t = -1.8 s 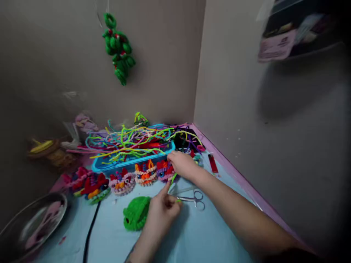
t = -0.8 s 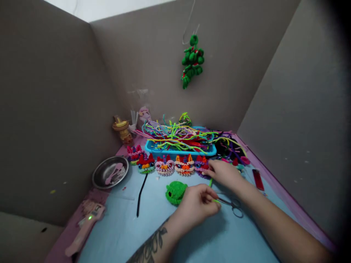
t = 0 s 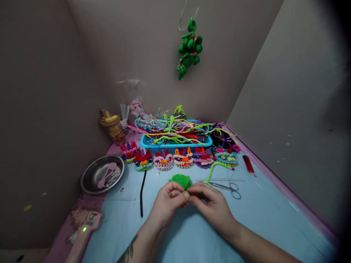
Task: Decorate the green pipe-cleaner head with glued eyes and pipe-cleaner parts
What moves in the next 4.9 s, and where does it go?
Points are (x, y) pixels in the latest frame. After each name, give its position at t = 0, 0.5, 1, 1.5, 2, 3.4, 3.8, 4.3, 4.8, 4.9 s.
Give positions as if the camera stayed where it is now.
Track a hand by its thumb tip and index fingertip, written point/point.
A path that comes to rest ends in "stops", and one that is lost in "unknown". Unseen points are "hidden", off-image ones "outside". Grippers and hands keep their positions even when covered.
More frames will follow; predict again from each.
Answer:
small lime-and-black pipe-cleaner eye: (188, 194) (188, 199) (196, 216) (190, 200) (192, 203) (189, 198) (183, 194) (182, 192) (185, 192) (187, 194)
left hand: (190, 194)/(183, 193) (190, 194)/(184, 195) (198, 211)/(191, 209) (191, 196)/(186, 197) (194, 198)/(187, 199) (189, 197)/(185, 194) (182, 191)/(179, 188) (178, 187)/(175, 186) (183, 191)/(179, 189) (187, 195)/(182, 193)
right hand: (188, 196)/(187, 194) (192, 195)/(190, 198) (192, 211)/(195, 204) (192, 197)/(190, 195) (191, 197)/(192, 202) (193, 202)/(192, 200) (192, 204)/(183, 192) (192, 206)/(184, 191) (193, 205)/(186, 193) (193, 199)/(190, 198)

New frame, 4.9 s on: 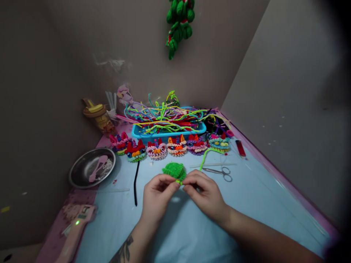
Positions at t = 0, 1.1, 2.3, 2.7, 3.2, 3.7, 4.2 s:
small lime-and-black pipe-cleaner eye: (179, 183) (181, 182) (181, 185) (184, 189) (185, 189) (184, 184) (184, 185)
left hand: (179, 184)/(174, 181) (181, 184)/(177, 183) (184, 188)/(180, 186) (186, 191)/(181, 188) (185, 187)/(182, 194) (185, 184)/(183, 191) (182, 185)/(182, 193)
right hand: (185, 187)/(182, 186) (187, 183)/(187, 188) (183, 184)/(186, 189) (187, 186)/(191, 193) (187, 185)/(190, 193) (186, 181)/(189, 188) (186, 182)/(190, 189)

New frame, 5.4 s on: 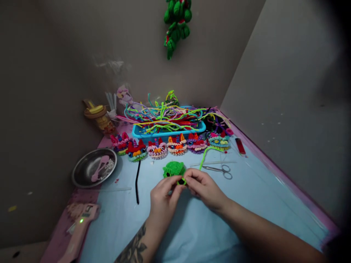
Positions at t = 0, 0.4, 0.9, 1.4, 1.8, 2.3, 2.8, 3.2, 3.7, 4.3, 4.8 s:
right hand: (184, 177)/(186, 184) (183, 178)/(186, 181) (183, 182)/(186, 182) (184, 181)/(188, 182) (185, 184)/(189, 184) (184, 181)/(187, 184) stops

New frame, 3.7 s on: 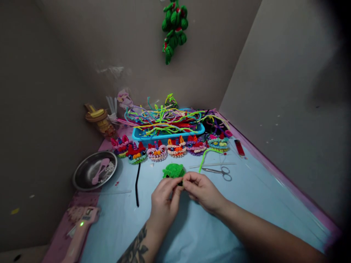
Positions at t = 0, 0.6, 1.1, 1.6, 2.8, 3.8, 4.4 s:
small lime-and-black pipe-cleaner eye: (181, 183) (181, 183) (182, 185) (183, 182) (185, 176) (183, 183) (181, 185)
left hand: (179, 187)/(184, 179) (179, 188)/(184, 180) (179, 190)/(184, 181) (180, 188)/(182, 177) (173, 181)/(174, 179) (180, 189)/(182, 178) (180, 189)/(182, 181)
right hand: (183, 182)/(185, 186) (184, 183)/(186, 186) (184, 183)/(187, 185) (184, 179)/(187, 185) (187, 174)/(190, 179) (184, 180)/(188, 185) (183, 180)/(184, 185)

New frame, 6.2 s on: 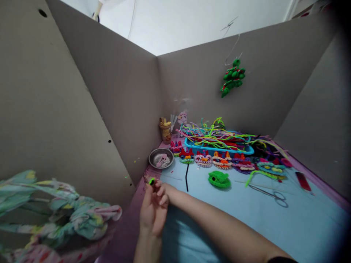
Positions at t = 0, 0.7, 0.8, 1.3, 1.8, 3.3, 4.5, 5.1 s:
small lime-and-black pipe-cleaner eye: (152, 181) (163, 189) (166, 189) (159, 193) (196, 178) stops
pink hot glue gun: hidden hidden hidden (186, 171) (229, 186) (223, 190) stops
left hand: (151, 183)/(159, 180) (165, 193)/(162, 187) (167, 194)/(163, 187) (164, 195)/(158, 188) (197, 180)/(195, 176) stops

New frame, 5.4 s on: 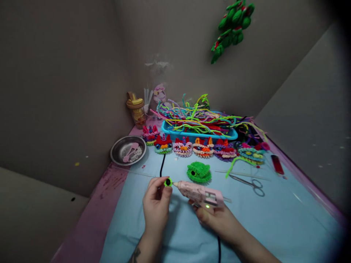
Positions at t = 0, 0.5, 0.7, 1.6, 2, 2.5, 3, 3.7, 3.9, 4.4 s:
small lime-and-black pipe-cleaner eye: (168, 182) (171, 182) (172, 182) (173, 183) (172, 182) (172, 182) (173, 183) (216, 222) (220, 230) (226, 178)
pink hot glue gun: (201, 196) (201, 197) (201, 196) (201, 196) (201, 196) (203, 195) (207, 190) (216, 184) (218, 187) (245, 160)
left hand: (168, 185)/(168, 179) (169, 183)/(173, 180) (170, 184)/(174, 181) (176, 191)/(173, 182) (173, 186)/(172, 183) (172, 186)/(170, 184) (173, 186)/(172, 188) (200, 221)/(216, 220) (203, 225)/(220, 226) (190, 210)/(201, 209)

